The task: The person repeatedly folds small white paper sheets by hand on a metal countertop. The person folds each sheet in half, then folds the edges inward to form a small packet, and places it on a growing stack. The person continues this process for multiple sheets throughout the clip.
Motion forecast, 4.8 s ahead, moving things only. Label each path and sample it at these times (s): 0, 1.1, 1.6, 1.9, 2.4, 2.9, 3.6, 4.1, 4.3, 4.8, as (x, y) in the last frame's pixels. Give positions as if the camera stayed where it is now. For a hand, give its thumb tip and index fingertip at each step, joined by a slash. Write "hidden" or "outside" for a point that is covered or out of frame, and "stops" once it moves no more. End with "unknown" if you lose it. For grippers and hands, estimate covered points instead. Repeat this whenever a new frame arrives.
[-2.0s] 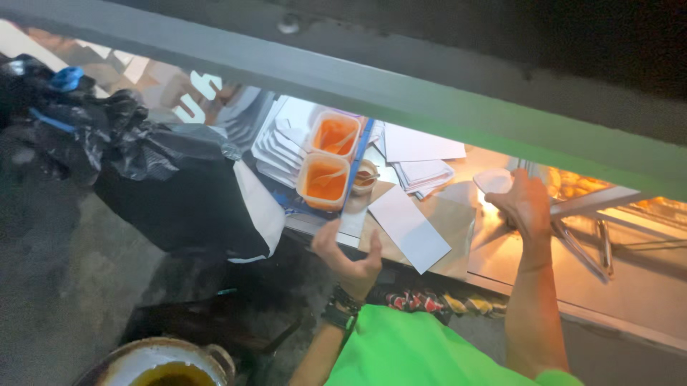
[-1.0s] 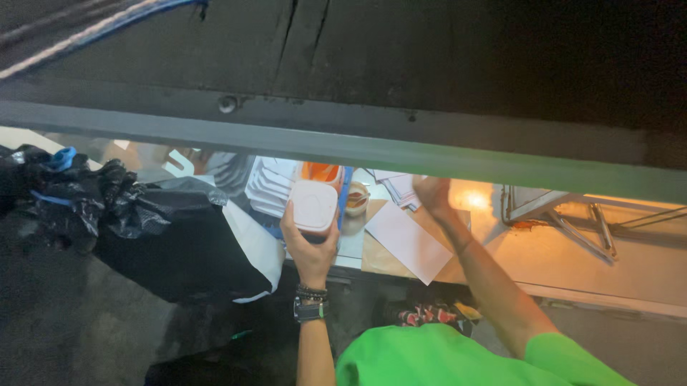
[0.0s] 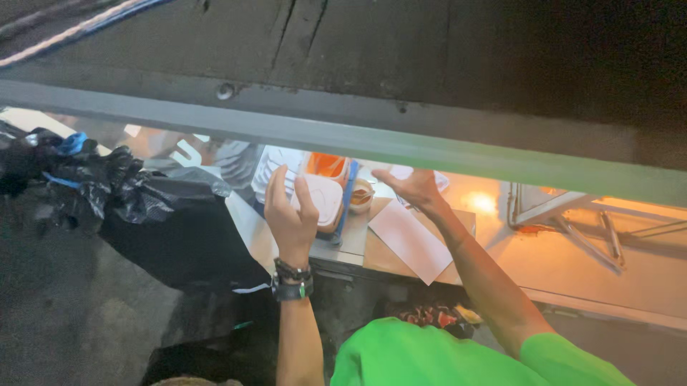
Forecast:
left hand: (301, 182)/(286, 171) (360, 208)/(354, 206) (438, 275)/(422, 256) (438, 273)/(423, 258) (436, 273)/(421, 258) (432, 263)/(420, 259) (433, 262)/(421, 257) (431, 261)/(420, 258) (429, 260)/(421, 259) (436, 259)/(434, 257)
right hand: (377, 173)/(385, 146) (433, 195)/(442, 207) (455, 252)/(454, 248) (454, 255)/(452, 251) (449, 252)/(451, 248) (445, 253)/(445, 246) (441, 255)/(438, 247) (440, 255)/(436, 248) (440, 255)/(435, 248) (436, 255)/(435, 240)

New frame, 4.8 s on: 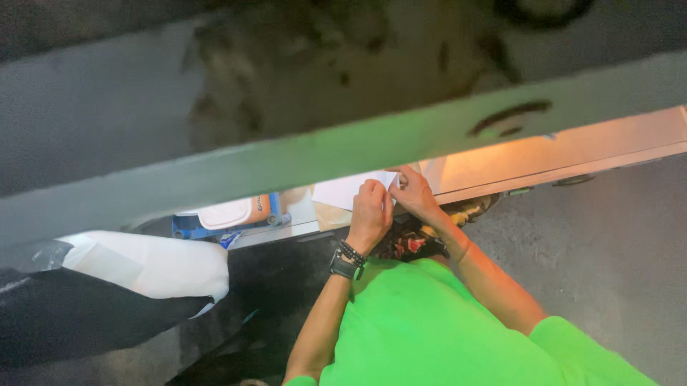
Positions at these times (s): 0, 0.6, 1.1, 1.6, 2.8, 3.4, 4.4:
white paper sheet: (348, 190) (370, 184) (369, 180) (368, 180) (362, 183) (365, 179) (359, 167)
brown paper mat: (332, 217) (355, 163) (347, 164) (324, 193) stops
left hand: (388, 195)/(385, 194) (385, 191)/(375, 162) (382, 190)/(369, 161) (383, 199)/(370, 160) (371, 181)/(363, 181) (369, 180)/(359, 182) (364, 189)/(361, 186)
right hand: (392, 188)/(388, 171) (396, 163)/(384, 157) (400, 184)/(402, 176) (392, 197)/(394, 197) (387, 178)/(392, 174) (388, 165)/(391, 154) (379, 180)/(377, 174)

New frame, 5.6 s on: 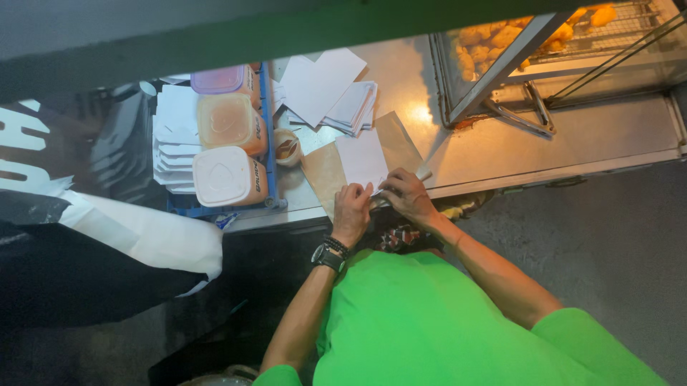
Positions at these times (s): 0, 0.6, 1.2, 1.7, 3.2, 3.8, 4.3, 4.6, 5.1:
white paper sheet: (363, 161) (363, 168) (369, 177) (408, 104) (408, 104) (408, 104) hidden hidden hidden
white paper sheet: hidden hidden hidden (334, 114) (336, 195) (341, 198) (361, 190) (358, 192) (362, 186)
left hand: (369, 200)/(372, 185) (369, 193)/(357, 193) (375, 206)/(370, 204) (322, 135)/(311, 110) (383, 189)/(374, 193) (375, 190)/(371, 185) (370, 192)/(365, 169) (372, 192)/(364, 168) (374, 197)/(360, 165)
right hand: (382, 194)/(382, 188) (379, 192)/(394, 188) (393, 189)/(397, 188) (428, 139)/(418, 135) (388, 180)/(380, 181) (383, 186)/(379, 173) (389, 173)/(376, 165) (382, 177)/(377, 169) (389, 186)/(391, 188)

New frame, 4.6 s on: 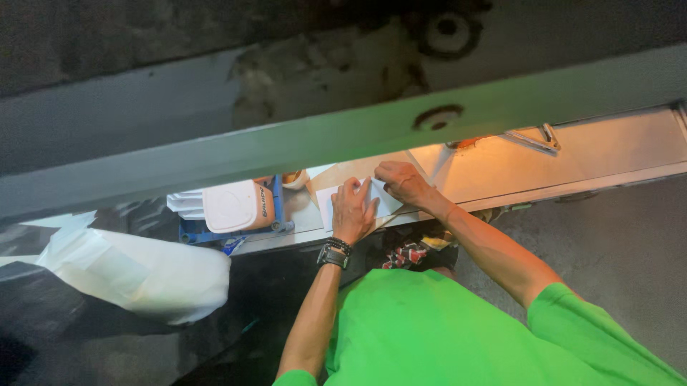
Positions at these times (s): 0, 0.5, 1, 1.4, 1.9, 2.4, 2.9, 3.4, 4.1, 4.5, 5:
white paper sheet: (363, 202) (367, 196) (365, 194) (362, 196) (359, 203) (366, 200) (364, 205) (358, 214) (359, 183) hidden hidden
left hand: (376, 202)/(368, 178) (379, 206)/(364, 174) (383, 206)/(364, 173) (366, 193)/(371, 179) (371, 198)/(367, 195) (370, 199)/(359, 199) (365, 201)/(355, 202) (361, 204)/(359, 198) (355, 199)/(354, 198) (347, 220)/(349, 213) (349, 239)/(350, 230)
right hand: (386, 186)/(381, 178) (393, 195)/(396, 197) (386, 206)/(389, 201) (388, 192)/(386, 187) (384, 195)/(384, 187) (385, 194)/(393, 184) (373, 203)/(366, 184) (369, 213)/(359, 187) (374, 193)/(371, 187) (385, 206)/(382, 199) (395, 217)/(391, 211)

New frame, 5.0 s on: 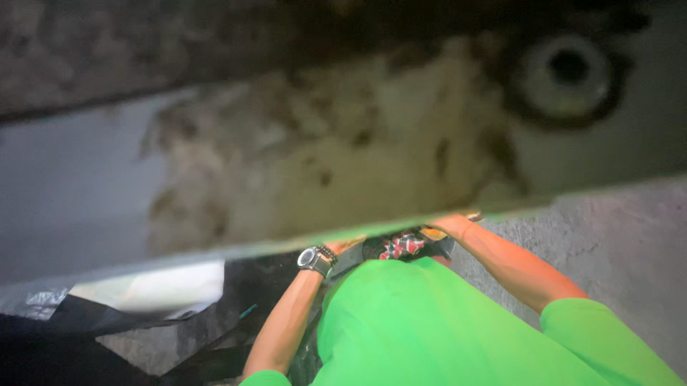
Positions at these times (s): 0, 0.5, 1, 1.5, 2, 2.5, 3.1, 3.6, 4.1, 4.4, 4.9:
white paper sheet: hidden hidden hidden (377, 200) (383, 152) hidden hidden hidden hidden hidden hidden
white paper sheet: hidden hidden hidden hidden hidden hidden hidden (363, 161) (345, 187) (366, 178) (369, 174)
left hand: (355, 222)/(355, 212) (370, 217)/(366, 208) (357, 220)/(358, 212) (364, 198)/(369, 189) (373, 179)/(367, 172) (330, 126)/(322, 122) (322, 124)/(317, 123) (398, 167)/(393, 167) (390, 181)/(382, 176) (372, 178)/(365, 155) (373, 179)/(365, 154)
right hand: (402, 197)/(398, 191) (392, 205)/(390, 198) (412, 211)/(412, 206) (394, 194)/(397, 188) (407, 154)/(406, 159) (417, 153)/(412, 155) (409, 161)/(405, 161) (401, 163)/(398, 155) (387, 171)/(376, 147) (390, 156)/(376, 144) (390, 149)/(382, 142)

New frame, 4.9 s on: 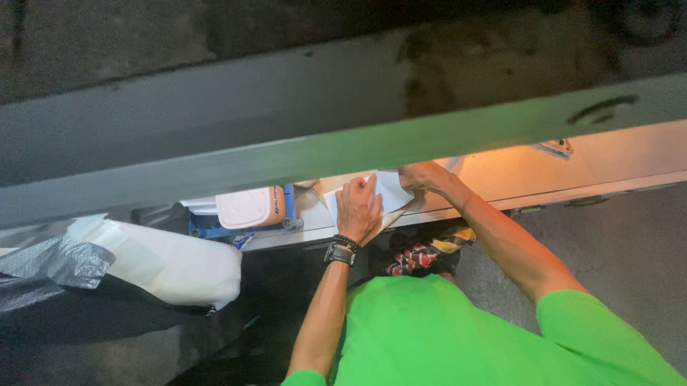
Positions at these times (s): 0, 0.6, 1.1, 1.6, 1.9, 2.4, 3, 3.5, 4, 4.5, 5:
white paper sheet: (377, 193) (379, 198) (380, 200) (379, 203) (376, 198) (372, 200) (369, 202) (371, 198) (374, 195) (366, 197) (363, 200)
left hand: (380, 198)/(373, 174) (382, 199)/(374, 180) (382, 198)/(373, 182) (386, 208)/(376, 182) (391, 206)/(377, 174) (370, 190)/(371, 187) (381, 196)/(376, 190) (369, 200)/(367, 199) (372, 198)/(363, 200) (363, 199)/(365, 194) (377, 200)/(362, 186)
right hand: (397, 171)/(390, 164) (390, 175)/(390, 169) (392, 176)/(397, 172) (397, 205)/(402, 210) (394, 207)/(397, 202) (395, 183)/(395, 172) (396, 192)/(398, 182) (395, 191)/(398, 182) (400, 181)/(399, 173) (380, 206)/(367, 182) (381, 196)/(367, 185)

